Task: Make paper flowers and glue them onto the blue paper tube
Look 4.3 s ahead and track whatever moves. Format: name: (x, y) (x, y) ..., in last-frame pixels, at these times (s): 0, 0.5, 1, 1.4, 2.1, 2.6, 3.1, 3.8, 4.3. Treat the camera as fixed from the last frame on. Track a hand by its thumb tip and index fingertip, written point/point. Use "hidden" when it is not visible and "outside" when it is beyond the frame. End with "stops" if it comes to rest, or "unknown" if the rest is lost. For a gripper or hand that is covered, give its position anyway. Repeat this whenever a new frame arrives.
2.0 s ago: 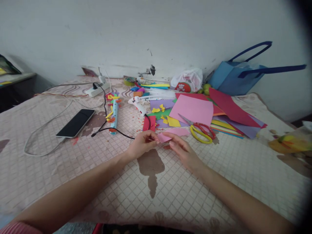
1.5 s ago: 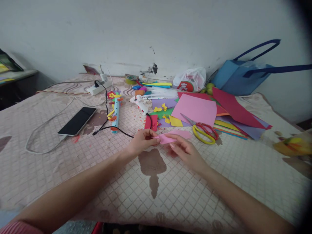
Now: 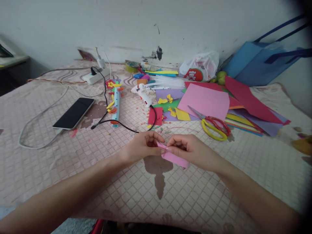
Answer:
pink paper strip: (175, 159) (182, 163) (195, 169) (184, 166) (183, 160) (179, 158) (179, 159) stops
left hand: (167, 153)/(164, 143) (170, 153)/(166, 144) (170, 153)/(166, 144) (171, 154)/(166, 144) (168, 146)/(161, 150) stops
right hand: (168, 149)/(169, 154) (176, 154)/(173, 159) (180, 158)/(178, 163) (168, 150)/(172, 156) (171, 141)/(175, 153) (170, 145)/(171, 153) (169, 143)/(171, 153) (169, 141)/(173, 153) (166, 146)/(167, 152)

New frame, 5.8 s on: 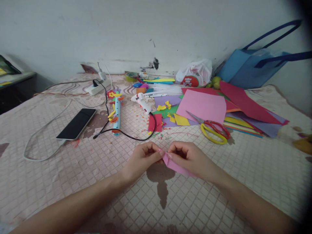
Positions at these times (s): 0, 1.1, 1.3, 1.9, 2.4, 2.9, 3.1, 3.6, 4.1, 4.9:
left hand: (166, 152)/(162, 157) (162, 146)/(162, 156) (162, 145)/(164, 155) (166, 151)/(160, 156) (167, 152)/(160, 156) (166, 150)/(162, 158) (170, 155)/(164, 163) (172, 161)/(168, 167) (169, 156)/(165, 161) (164, 149)/(159, 159)
right hand: (169, 156)/(169, 160) (169, 156)/(170, 162) (169, 156)/(171, 163) (168, 149)/(175, 160) (167, 154)/(168, 158) (168, 155)/(170, 160) (167, 153)/(170, 159) (169, 152)/(171, 156) (168, 154)/(171, 159) (167, 149)/(171, 159)

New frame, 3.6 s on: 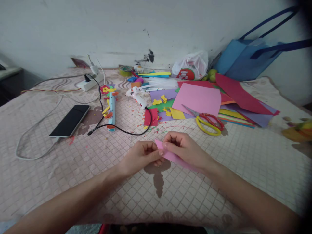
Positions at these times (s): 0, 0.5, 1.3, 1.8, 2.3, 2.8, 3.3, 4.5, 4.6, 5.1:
pink paper strip: (175, 159) (175, 160) (177, 160) (176, 160) (176, 158) (174, 139) (175, 120) (169, 127) stops
left hand: (167, 153)/(164, 159) (164, 148)/(160, 154) (159, 142)/(154, 152) (163, 148)/(157, 153) (163, 150)/(158, 153) (167, 135)/(161, 139) (165, 122)/(162, 128) (168, 133)/(163, 138) (169, 134)/(163, 138) (172, 142)/(166, 142)
right hand: (164, 145)/(166, 149) (163, 146)/(166, 151) (162, 142)/(166, 151) (162, 145)/(165, 151) (162, 147)/(165, 151) (175, 140)/(178, 142) (175, 132)/(172, 133) (169, 133)/(170, 136) (169, 134)/(170, 137) (172, 131)/(174, 137)

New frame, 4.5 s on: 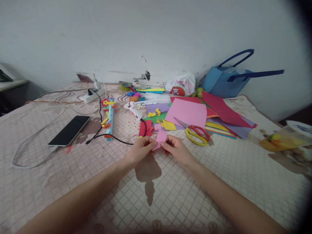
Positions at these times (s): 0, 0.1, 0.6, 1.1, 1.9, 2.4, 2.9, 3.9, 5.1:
pink paper strip: (160, 137) (160, 137) (160, 138) (162, 139) (159, 136) (159, 136) (157, 133) (153, 134) (153, 134)
scissors with yellow and red handles: (193, 131) (193, 131) (193, 131) (193, 131) (191, 130) (191, 130) (198, 125) (186, 158) (182, 158)
left hand: (159, 143)/(155, 147) (159, 143)/(155, 147) (163, 151)/(158, 151) (158, 140)/(159, 149) (160, 148)/(155, 148) (161, 146)/(155, 148) (156, 142)/(151, 145) (152, 144)/(152, 146) (153, 145)/(154, 148)
right hand: (160, 143)/(162, 146) (160, 143)/(161, 146) (162, 141)/(164, 146) (163, 143)/(165, 144) (191, 135)/(198, 133) (191, 134)/(198, 133) (192, 136)/(193, 129) (183, 166)/(185, 170) (178, 163)/(180, 171)

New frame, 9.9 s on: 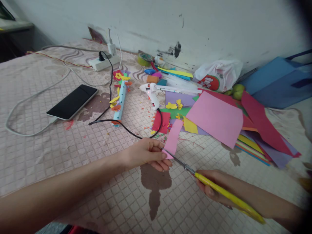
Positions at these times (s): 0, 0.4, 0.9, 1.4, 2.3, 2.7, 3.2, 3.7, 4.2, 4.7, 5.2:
pink paper strip: (173, 138) (173, 137) (179, 132) stops
scissors with yellow and red handles: (206, 181) (205, 176) (214, 133) (222, 143) stops
small folded pink paper piece: hidden hidden hidden (179, 144) (184, 150) (181, 154) (180, 157) (182, 156) (178, 150) stops
left hand: (172, 158)/(172, 158) (171, 156)/(171, 154) (161, 151)/(155, 152) (183, 145)/(175, 144) (186, 152)/(177, 150) (181, 155)/(176, 146) (172, 157)/(183, 155) (180, 157)/(177, 157) (180, 154)/(174, 153) (180, 155)/(174, 149) (178, 154)/(174, 148)
right hand: (201, 192)/(201, 194) (198, 182)/(204, 188) (214, 139)/(219, 135) (183, 149)/(181, 150) (191, 150)/(189, 153) (183, 155)/(182, 152) (183, 154)/(182, 144) (186, 153)/(183, 148) (180, 155)/(181, 155) stops

